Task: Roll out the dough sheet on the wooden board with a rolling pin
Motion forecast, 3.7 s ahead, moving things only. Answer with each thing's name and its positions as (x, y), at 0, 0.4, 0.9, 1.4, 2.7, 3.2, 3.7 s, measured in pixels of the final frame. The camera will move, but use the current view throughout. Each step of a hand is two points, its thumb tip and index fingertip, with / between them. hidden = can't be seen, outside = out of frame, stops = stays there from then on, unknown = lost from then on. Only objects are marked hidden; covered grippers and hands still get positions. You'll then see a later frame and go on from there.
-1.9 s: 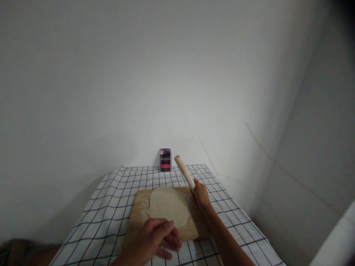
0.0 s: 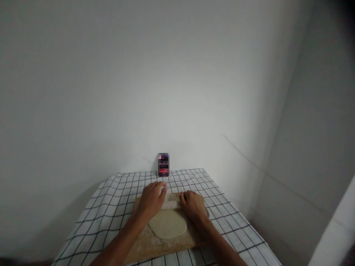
wooden rolling pin: (173, 204) (173, 203) (170, 196) (170, 199) (170, 194) (171, 199) (171, 205)
left hand: (164, 187)/(165, 189) (168, 193)/(168, 195) (170, 187)/(170, 189) (169, 192)/(168, 193) (169, 188)/(167, 184) unknown
right hand: (182, 193)/(183, 202) (179, 194)/(178, 198) (174, 187)/(174, 192) (173, 190)/(174, 192) unknown

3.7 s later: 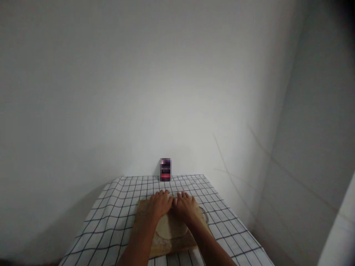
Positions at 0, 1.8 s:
wooden rolling pin: (172, 208) (171, 198)
left hand: (171, 198)/(170, 194) (169, 190)/(166, 187)
right hand: (177, 199)/(176, 201) (175, 187)/(177, 190)

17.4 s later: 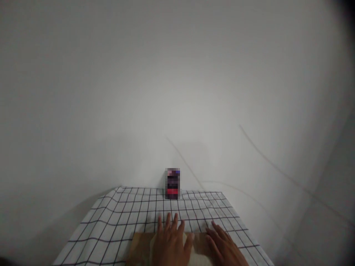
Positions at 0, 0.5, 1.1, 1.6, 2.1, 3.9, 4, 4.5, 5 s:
flat pale dough sheet: (194, 259) (187, 257) (178, 255) outside outside outside outside outside outside
wooden rolling pin: hidden hidden (178, 264) (182, 265) outside (179, 253) (178, 244) (177, 245) outside

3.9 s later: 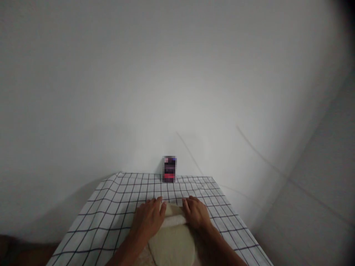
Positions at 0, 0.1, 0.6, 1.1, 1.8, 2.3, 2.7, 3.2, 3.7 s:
wooden rolling pin: (174, 220) (173, 215) (173, 216) (180, 255) (182, 247) (182, 254) (182, 255) (175, 223) (179, 242)
left hand: (163, 204)/(163, 203) (162, 195)/(160, 202) (162, 199)/(161, 198) outside/(172, 246) (170, 213)/(169, 203) (170, 225)/(169, 209) (175, 242)/(172, 220) (166, 199)/(164, 200) (170, 224)/(168, 210)
right hand: (184, 198)/(184, 209) (180, 193)/(183, 205) (181, 197)/(179, 197) (191, 263)/(190, 248) (200, 226)/(198, 228) (199, 244)/(192, 233) (196, 241)/(191, 230) (183, 196)/(184, 203) (192, 230)/(188, 219)

